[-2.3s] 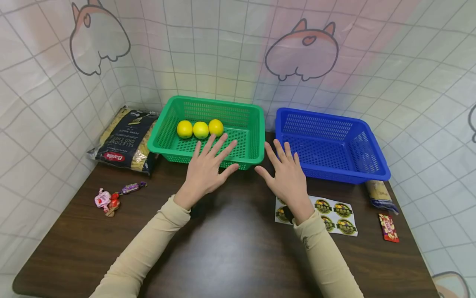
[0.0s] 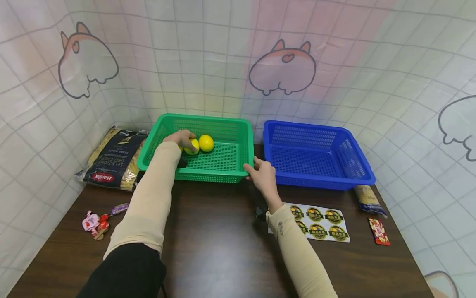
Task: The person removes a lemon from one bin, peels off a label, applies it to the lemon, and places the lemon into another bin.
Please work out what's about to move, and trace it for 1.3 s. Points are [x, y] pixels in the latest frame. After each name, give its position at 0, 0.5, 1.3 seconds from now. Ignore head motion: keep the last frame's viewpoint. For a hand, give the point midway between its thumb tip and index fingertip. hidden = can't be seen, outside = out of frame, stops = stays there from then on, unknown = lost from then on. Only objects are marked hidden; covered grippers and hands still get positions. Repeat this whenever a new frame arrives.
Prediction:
yellow lemon: [192, 147] [192, 149] [202, 111]
left hand: [198, 143] [196, 148] [203, 105]

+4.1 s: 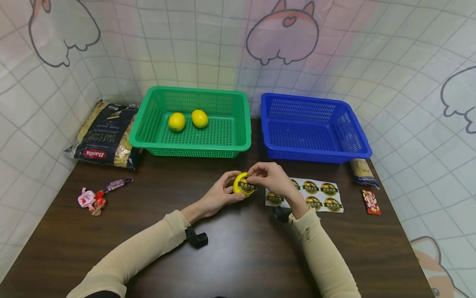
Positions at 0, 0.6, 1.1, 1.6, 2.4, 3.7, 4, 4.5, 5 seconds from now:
yellow lemon: [242, 185] [240, 189] [239, 185] [242, 186] [242, 188] [281, 106] [280, 115] [274, 125] [275, 123]
round black and gold sticker: [247, 185] [243, 187] [240, 185] [242, 187] [243, 190] [283, 101] [280, 110] [274, 120] [277, 117]
left hand: [243, 183] [238, 178] [237, 176] [241, 179] [240, 179] [265, 148] stops
right hand: [247, 177] [243, 179] [239, 176] [242, 178] [242, 179] [278, 103] [277, 112] [271, 122] [280, 115]

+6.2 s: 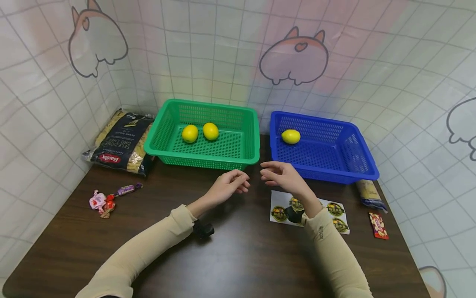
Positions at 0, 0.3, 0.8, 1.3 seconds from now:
left hand: [248, 176] [241, 176] [230, 135] [212, 99]
right hand: [259, 167] [255, 167] [254, 156] [254, 154]

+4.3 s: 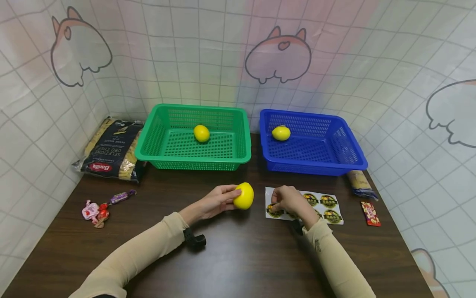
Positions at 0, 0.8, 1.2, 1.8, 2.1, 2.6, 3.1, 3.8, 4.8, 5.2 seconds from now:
yellow lemon: [243, 195] [247, 195] [247, 195] [244, 194] [243, 187] [245, 188] [246, 187] [261, 165] [295, 116] [300, 134]
round black and gold sticker: [274, 209] [258, 193] [250, 194] [248, 197] [245, 190] [247, 191] [249, 191] [264, 166] [301, 114] [301, 123]
left hand: [243, 188] [247, 188] [245, 188] [244, 186] [241, 181] [242, 181] [243, 181] [249, 171] [269, 158] [269, 160]
right hand: [271, 204] [258, 186] [249, 186] [246, 187] [244, 182] [246, 183] [249, 181] [257, 163] [297, 115] [298, 132]

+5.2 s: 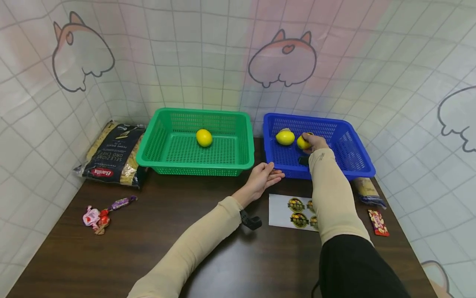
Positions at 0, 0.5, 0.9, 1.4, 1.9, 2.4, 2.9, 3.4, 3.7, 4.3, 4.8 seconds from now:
yellow lemon: [304, 142] [303, 144] [319, 152] stops
round black and gold sticker: [305, 128] [306, 138] [307, 139] hidden hidden hidden hidden hidden hidden hidden hidden
left hand: [272, 165] [273, 165] [273, 165] [268, 172] [259, 187] [249, 191] [242, 155] [220, 109] [211, 113] [210, 137] [212, 143]
right hand: [302, 136] [303, 140] [310, 126] [281, 141] [263, 182] [256, 189] [249, 162] [247, 158] stops

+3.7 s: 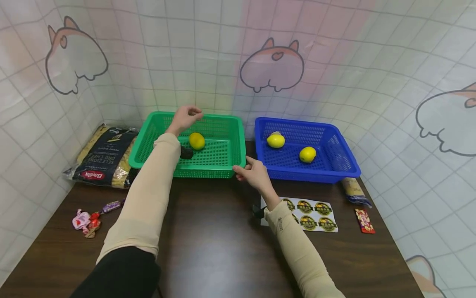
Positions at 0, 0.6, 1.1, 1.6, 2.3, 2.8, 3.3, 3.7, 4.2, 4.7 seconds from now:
yellow lemon: [197, 141] [198, 142] [201, 147] [213, 117] [224, 132] [225, 188] [236, 204] [245, 204] [248, 203] [249, 204]
round black and gold sticker: [288, 204] [288, 204] [288, 204] [288, 204] [288, 204] [288, 204] [287, 205] [287, 204] [281, 196] [254, 200]
left hand: [204, 116] [203, 140] [204, 145] [216, 120] [226, 131] [228, 180] [238, 196] [245, 195] stops
right hand: [239, 160] [240, 160] [239, 160] [240, 160] [245, 159] [276, 186] [283, 198] [284, 199] [280, 191] [253, 191]

